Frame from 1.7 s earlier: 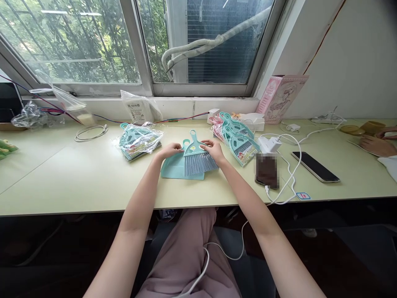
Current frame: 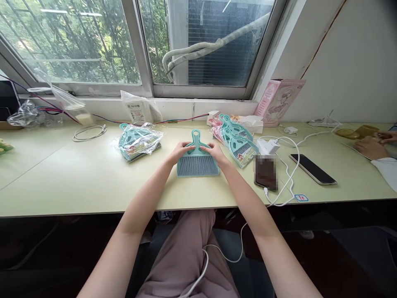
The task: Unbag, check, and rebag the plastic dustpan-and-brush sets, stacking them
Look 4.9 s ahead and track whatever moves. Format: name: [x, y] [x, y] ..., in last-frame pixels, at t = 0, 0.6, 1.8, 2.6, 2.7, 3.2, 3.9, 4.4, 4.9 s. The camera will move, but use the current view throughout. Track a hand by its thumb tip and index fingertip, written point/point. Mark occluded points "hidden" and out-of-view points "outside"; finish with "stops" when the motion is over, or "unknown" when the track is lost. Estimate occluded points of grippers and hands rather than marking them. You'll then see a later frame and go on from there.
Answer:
teal plastic dustpan: [197, 159] [196, 159] [180, 144] [179, 144] [180, 145] [190, 147] [193, 145] stops
teal hand brush: [197, 156] [196, 157] [180, 143] [179, 144] [179, 144] [189, 147] [193, 144] stops
colorful paper label: hidden hidden [207, 156] [204, 155] [200, 151] [198, 147] [199, 149] stops
left hand: [197, 147]/[198, 148] [197, 147]/[196, 150] [174, 139]/[170, 132] [173, 139]/[169, 134] [173, 139]/[170, 135] [182, 142]/[182, 140] [191, 144]/[186, 143] [190, 143]/[187, 144] [191, 150]/[186, 142]
right hand: [199, 147]/[205, 149] [198, 147]/[205, 149] [206, 159]/[206, 153] [208, 161]/[206, 152] [203, 158]/[202, 150] [198, 146]/[200, 150] [199, 152]/[201, 155] [201, 156]/[204, 158] [203, 154]/[205, 157]

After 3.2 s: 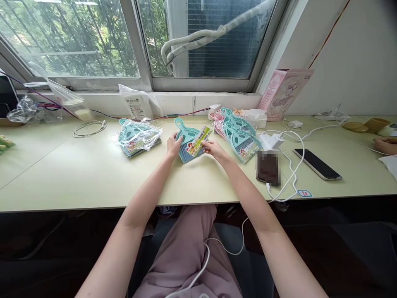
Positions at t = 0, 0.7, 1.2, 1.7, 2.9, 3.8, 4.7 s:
teal plastic dustpan: [190, 142] [194, 140] [196, 141] [195, 141] [195, 140] [196, 134] [198, 136]
teal hand brush: [190, 142] [193, 139] [195, 140] [195, 140] [195, 139] [196, 133] [197, 135]
left hand: [183, 137]/[183, 135] [192, 139]/[187, 138] [191, 138]/[187, 139] [191, 145]/[186, 137] [191, 148]/[185, 134] [192, 144]/[188, 130] [193, 142]/[188, 129]
right hand: [199, 141]/[201, 145] [199, 147]/[202, 150] [201, 151]/[205, 154] [203, 149]/[206, 153] [202, 150]/[205, 153] [207, 140]/[206, 141] [204, 142]/[206, 140]

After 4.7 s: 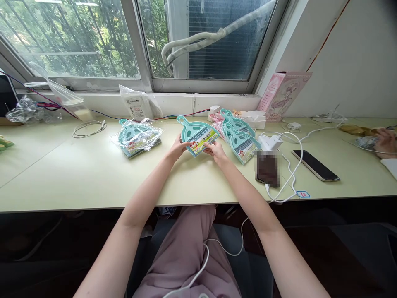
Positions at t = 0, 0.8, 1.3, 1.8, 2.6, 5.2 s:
teal plastic dustpan: [198, 137] [202, 135] [203, 137] [198, 142] [196, 137] [184, 145]
teal hand brush: [197, 136] [201, 134] [202, 137] [197, 141] [196, 136] [184, 144]
colorful paper label: [203, 142] [207, 139] [209, 140] [205, 144] [203, 141] [195, 149]
clear plastic bag: [140, 135] [145, 134] [175, 135] [159, 126] [170, 113] hidden
left hand: [193, 143]/[188, 130] [164, 134]/[168, 132] [178, 141]/[177, 143] [161, 130]/[161, 136] [167, 131]/[167, 131] unknown
right hand: [204, 143]/[206, 141] [207, 141]/[209, 139] [208, 143]/[211, 141] [205, 146]/[208, 143] [204, 143]/[205, 142] [196, 149]/[194, 145]

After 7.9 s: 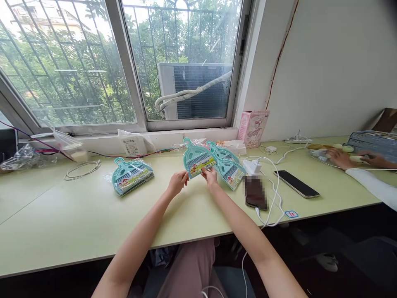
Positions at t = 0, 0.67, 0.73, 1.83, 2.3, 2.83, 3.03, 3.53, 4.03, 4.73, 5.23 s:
teal plastic dustpan: [198, 159] [192, 160] [192, 159] [193, 160] [193, 161] [187, 167] [185, 167] [185, 170] [181, 174] [178, 176] [190, 159]
teal hand brush: [197, 158] [192, 159] [192, 158] [192, 158] [192, 160] [187, 165] [185, 165] [185, 169] [180, 173] [177, 174] [189, 158]
colorful paper label: [202, 166] [197, 166] [197, 166] [197, 167] [196, 167] [193, 171] [192, 170] [193, 170] [188, 177] [189, 173] [196, 167]
clear plastic bag: [195, 156] [190, 156] [191, 156] [191, 157] [191, 158] [185, 163] [183, 163] [182, 167] [178, 171] [176, 173] [189, 157]
left hand: [189, 172]/[188, 181] [190, 171]/[184, 169] [191, 172]/[184, 169] [189, 172]/[185, 169] [185, 172]/[178, 166] [185, 174]/[188, 164] [187, 173]/[193, 165] [186, 173]/[190, 167] [181, 171]/[185, 166] [185, 171]/[189, 170] [185, 172]/[189, 170]
right hand: [201, 167]/[204, 166] [196, 167]/[201, 166] [195, 167]/[200, 166] [207, 160]/[206, 164] [201, 165]/[202, 164] [192, 169]/[196, 170] [190, 171]/[193, 170] [189, 172]/[193, 172] [185, 174]/[190, 174] [183, 176]/[187, 175] [197, 165]/[199, 165]

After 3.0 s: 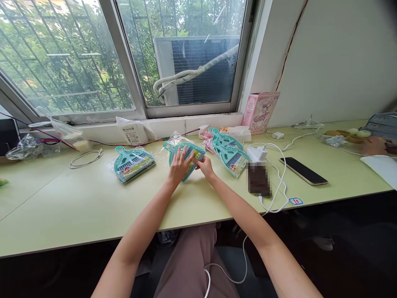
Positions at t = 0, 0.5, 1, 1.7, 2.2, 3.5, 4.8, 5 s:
teal plastic dustpan: [186, 155] [186, 158] [182, 162] [178, 164] [191, 147] [202, 141] [199, 144] [196, 146]
teal hand brush: [186, 153] [186, 157] [181, 161] [178, 162] [190, 146] [202, 141] [198, 144] [195, 145]
colorful paper label: [193, 158] [194, 158] [189, 165] [190, 161] [197, 154] [204, 150] [201, 153] [199, 153]
clear plastic bag: [184, 151] [183, 155] [179, 159] [177, 161] [190, 144] [200, 139] [198, 144] [195, 144]
left hand: [188, 161]/[194, 153] [187, 161]/[191, 155] [182, 158]/[186, 154] [186, 159]/[190, 158] [186, 160]/[190, 158] [189, 161]/[188, 166] [199, 161]/[181, 149] [192, 158]/[177, 150]
right hand: [191, 159]/[194, 158] [190, 160]/[194, 160] [186, 162]/[191, 161] [184, 164]/[189, 163] [199, 153]/[200, 153] [210, 149]/[212, 148] [207, 151]/[209, 149] [204, 152]/[206, 150]

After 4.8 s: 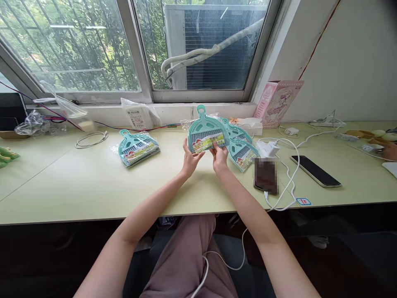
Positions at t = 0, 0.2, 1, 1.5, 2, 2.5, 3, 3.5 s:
teal plastic dustpan: [206, 133] [203, 134] [198, 136] [200, 136] [200, 137] [199, 135] [205, 133] [211, 131]
clear plastic bag: [205, 132] [201, 133] [197, 135] [199, 134] [199, 135] [198, 133] [204, 132] [210, 130]
left hand: [205, 150]/[187, 137] [198, 147]/[182, 137] [184, 143]/[180, 139] [193, 145]/[182, 139] [191, 147]/[182, 140] [189, 146]/[181, 138] [199, 148]/[192, 143] [206, 153]/[209, 159]
right hand: [214, 141]/[216, 139] [211, 142]/[213, 139] [207, 143]/[208, 143] [209, 143]/[211, 142] [214, 143]/[211, 143] [206, 144]/[210, 144] [211, 142]/[215, 142] [214, 142]/[220, 144]

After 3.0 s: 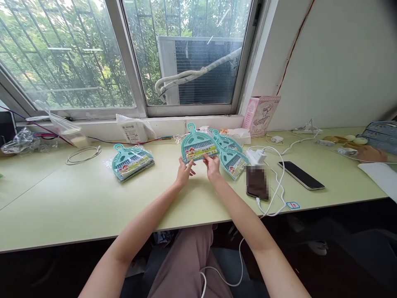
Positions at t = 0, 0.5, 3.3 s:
teal plastic dustpan: [198, 145] [203, 143] [165, 180]
teal hand brush: [198, 144] [203, 142] [164, 179]
colorful paper label: [201, 152] [205, 149] [176, 184]
clear plastic bag: [197, 144] [202, 142] [164, 181]
left hand: [193, 159]/[187, 155] [199, 164]/[203, 169] [187, 172]/[181, 161]
right hand: [204, 153]/[208, 152] [207, 152]/[213, 154] [177, 179]/[178, 177]

